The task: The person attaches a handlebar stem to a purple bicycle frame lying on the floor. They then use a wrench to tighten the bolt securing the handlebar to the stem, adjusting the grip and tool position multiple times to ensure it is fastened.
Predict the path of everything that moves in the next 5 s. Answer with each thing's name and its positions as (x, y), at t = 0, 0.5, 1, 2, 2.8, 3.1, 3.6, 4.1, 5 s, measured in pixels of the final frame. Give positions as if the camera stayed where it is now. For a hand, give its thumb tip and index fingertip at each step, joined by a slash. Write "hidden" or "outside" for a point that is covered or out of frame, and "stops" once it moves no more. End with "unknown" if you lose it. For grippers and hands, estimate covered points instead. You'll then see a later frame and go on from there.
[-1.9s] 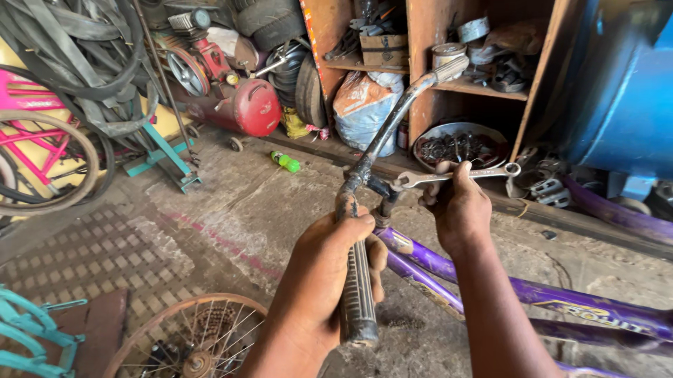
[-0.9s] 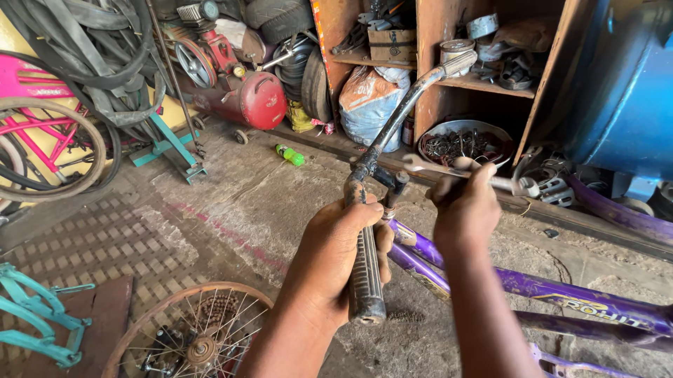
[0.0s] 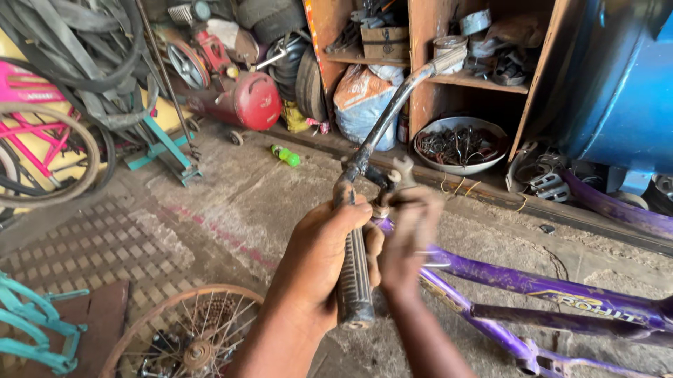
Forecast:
silver combination wrench: (411, 205) (445, 173) (405, 214) (440, 173) (451, 177) (438, 170) (412, 216) (439, 170) (447, 168)
purple bicycle frame: (520, 285) (513, 269) (515, 285) (505, 274) (507, 278) (494, 272) (506, 283) (491, 268) (519, 270)
right hand: (423, 196)/(404, 195) (463, 161)/(440, 167) (392, 205)/(401, 201) (451, 158)/(433, 169) (479, 168)/(451, 170) (453, 158)/(434, 170) (426, 209)/(403, 208) (456, 156)/(435, 165) (469, 154)/(444, 162)

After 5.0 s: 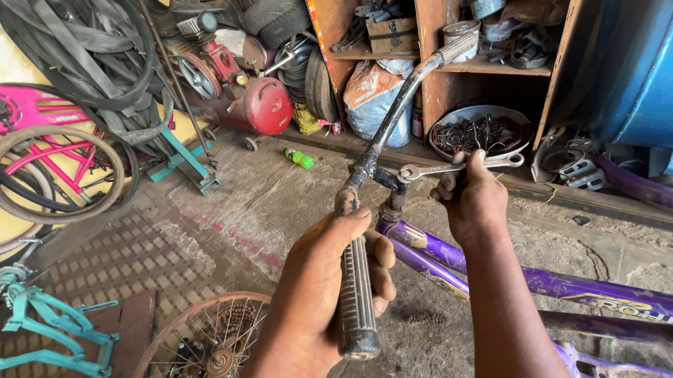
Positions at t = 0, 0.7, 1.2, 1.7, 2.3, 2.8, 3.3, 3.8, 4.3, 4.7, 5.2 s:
silver combination wrench: (463, 166) (481, 189) (451, 169) (395, 225) (448, 169) (463, 190) (485, 207) (472, 234) (389, 212) (380, 212) (378, 225)
black handlebar with ribbed grips: (366, 165) (364, 172) (358, 172) (355, 180) (358, 172) (348, 181) (269, 232) (166, 262) (192, 231) (184, 237) (183, 241)
purple bicycle frame: (547, 286) (552, 303) (535, 296) (540, 320) (526, 292) (521, 309) outside outside outside outside outside
left hand: (359, 216)/(367, 231) (352, 229)/(359, 229) (365, 230)/(368, 229) (365, 234)/(372, 233) (366, 231)/(367, 235) (363, 236)/(363, 237) (262, 280)/(268, 273) (138, 301)/(173, 281) (192, 268)/(217, 266) (158, 280)/(185, 277) (144, 287)/(174, 274)
right hand: (486, 149)/(459, 159) (499, 176)/(461, 180) (470, 151)/(446, 163) (391, 223)/(388, 219) (469, 152)/(442, 161) (464, 175)/(446, 185) (466, 212)/(455, 190) (445, 245)/(464, 252) (382, 214)/(402, 224) (365, 214)/(384, 204) (361, 222)/(381, 226)

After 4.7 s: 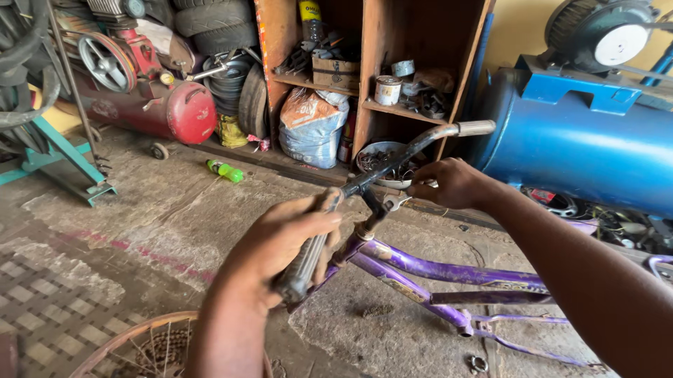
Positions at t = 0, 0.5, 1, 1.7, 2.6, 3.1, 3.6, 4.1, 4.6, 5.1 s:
silver combination wrench: (419, 192) (418, 201) (420, 213) (379, 235) (410, 217) (416, 199) (411, 213) (416, 199) (407, 183) (397, 234)
black handlebar with ribbed grips: (357, 184) (365, 185) (371, 184) (369, 182) (368, 180) (372, 178) (371, 179) (373, 176) (373, 174) (379, 175)
purple bicycle frame: (468, 275) (473, 277) (473, 277) (507, 279) (449, 269) (484, 269) (461, 268) (484, 266) (483, 264) (532, 269)
left hand: (338, 218)/(337, 222) (327, 223)/(335, 218) (339, 222)/(341, 230) (351, 219)/(350, 228) (353, 216)/(352, 227) (352, 214)/(353, 221) (355, 214)/(355, 227) (361, 212)/(360, 221) (360, 212)/(359, 222) (367, 214)/(366, 222)
right hand: (412, 192)/(416, 188) (410, 198)/(414, 204) (410, 214)/(407, 219) (388, 211)/(373, 219) (396, 208)/(390, 221) (406, 190)/(405, 198) (400, 204)/(396, 219) (411, 190)/(407, 195) (396, 183)/(394, 183) (392, 207)/(390, 221)

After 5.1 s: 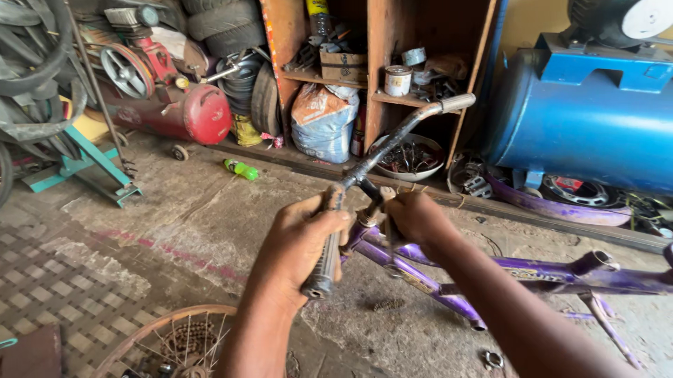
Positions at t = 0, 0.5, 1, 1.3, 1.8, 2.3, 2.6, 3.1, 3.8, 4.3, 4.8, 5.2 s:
silver combination wrench: (391, 231) (410, 183) (402, 216) (419, 200) (408, 182) (398, 239) (402, 219) (405, 188) (412, 192) (393, 213) (408, 190) (390, 216)
purple bicycle frame: (510, 268) (463, 259) (442, 258) (466, 258) (463, 254) (453, 258) (456, 259) (459, 259) (464, 259) (440, 250) (461, 256) (428, 247)
left hand: (344, 214)/(345, 222) (344, 213)/(345, 219) (347, 212)/(347, 218) (346, 215)/(346, 223) (345, 213)/(346, 220) (342, 216)/(343, 223) (334, 222)/(335, 227) (327, 221)/(328, 229) (332, 218)/(334, 221) (358, 212)/(357, 213) (327, 216)/(330, 218) (361, 213)/(358, 217)
right hand: (385, 204)/(385, 218) (403, 180)/(400, 182) (392, 202)/(392, 214) (406, 188)/(404, 194) (396, 178)/(395, 178) (392, 207)/(392, 221) (402, 197)/(398, 211) (397, 183)/(397, 186) (408, 188)/(408, 189) (386, 201)/(387, 216) (405, 186)/(405, 186) (389, 202)/(392, 222)

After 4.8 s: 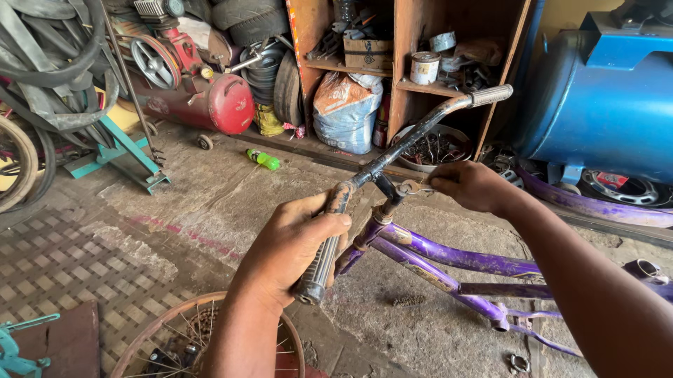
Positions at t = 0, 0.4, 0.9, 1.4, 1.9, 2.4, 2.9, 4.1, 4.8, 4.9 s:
silver combination wrench: (433, 187) (413, 214) (445, 207) (431, 190) (440, 207) (427, 195) (436, 196) (427, 218) (428, 236) (424, 243)
purple bicycle frame: (492, 265) (455, 253) (494, 264) (490, 263) (487, 266) (482, 268) (495, 267) (489, 273) (464, 267) (484, 275)
left hand: (347, 216)/(350, 218) (383, 213)/(380, 217) (341, 216)/(344, 218) (345, 218)/(345, 224) (341, 221)/(338, 228) (342, 224)/(344, 230) (344, 225)/(344, 229) (349, 227)/(349, 233) (360, 234)/(362, 233) (356, 233)/(355, 236)
right hand: (430, 183)/(429, 182) (412, 199)/(415, 220) (428, 190)/(431, 202) (420, 185)/(420, 187) (425, 193)/(418, 193) (421, 190)/(420, 194) (426, 191)/(423, 193) (419, 200)/(415, 208) (414, 200)/(407, 217) (413, 208)/(407, 218)

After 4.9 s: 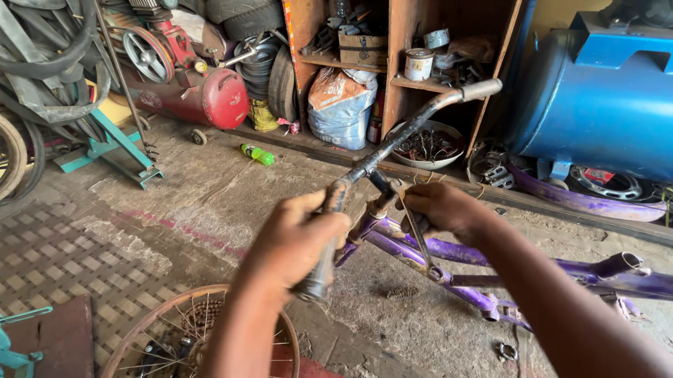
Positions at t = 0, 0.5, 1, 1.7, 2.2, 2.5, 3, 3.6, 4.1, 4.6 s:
silver combination wrench: (415, 231) (421, 173) (428, 184) (434, 167) (429, 176) (421, 218) (421, 166) (424, 219) (425, 161) (427, 181)
purple bicycle frame: (471, 255) (482, 257) (484, 256) (484, 249) (483, 246) (466, 247) (483, 245) (447, 243) (487, 247) (482, 249)
left hand: (350, 218)/(349, 221) (334, 217)/(343, 211) (343, 213)/(347, 214) (352, 210)/(354, 212) (361, 209)/(360, 200) (363, 211)/(363, 214) (345, 215)/(350, 215) (367, 215)/(365, 214) (354, 211)/(358, 216) (367, 208)/(368, 197)
right hand: (405, 197)/(399, 208) (409, 169)/(409, 168) (411, 186)/(410, 184) (415, 167)/(415, 170) (416, 171)/(419, 179) (403, 192)/(400, 205) (408, 168)/(406, 172) (412, 199)/(409, 189) (414, 166)/(407, 172) (415, 177)/(404, 173)

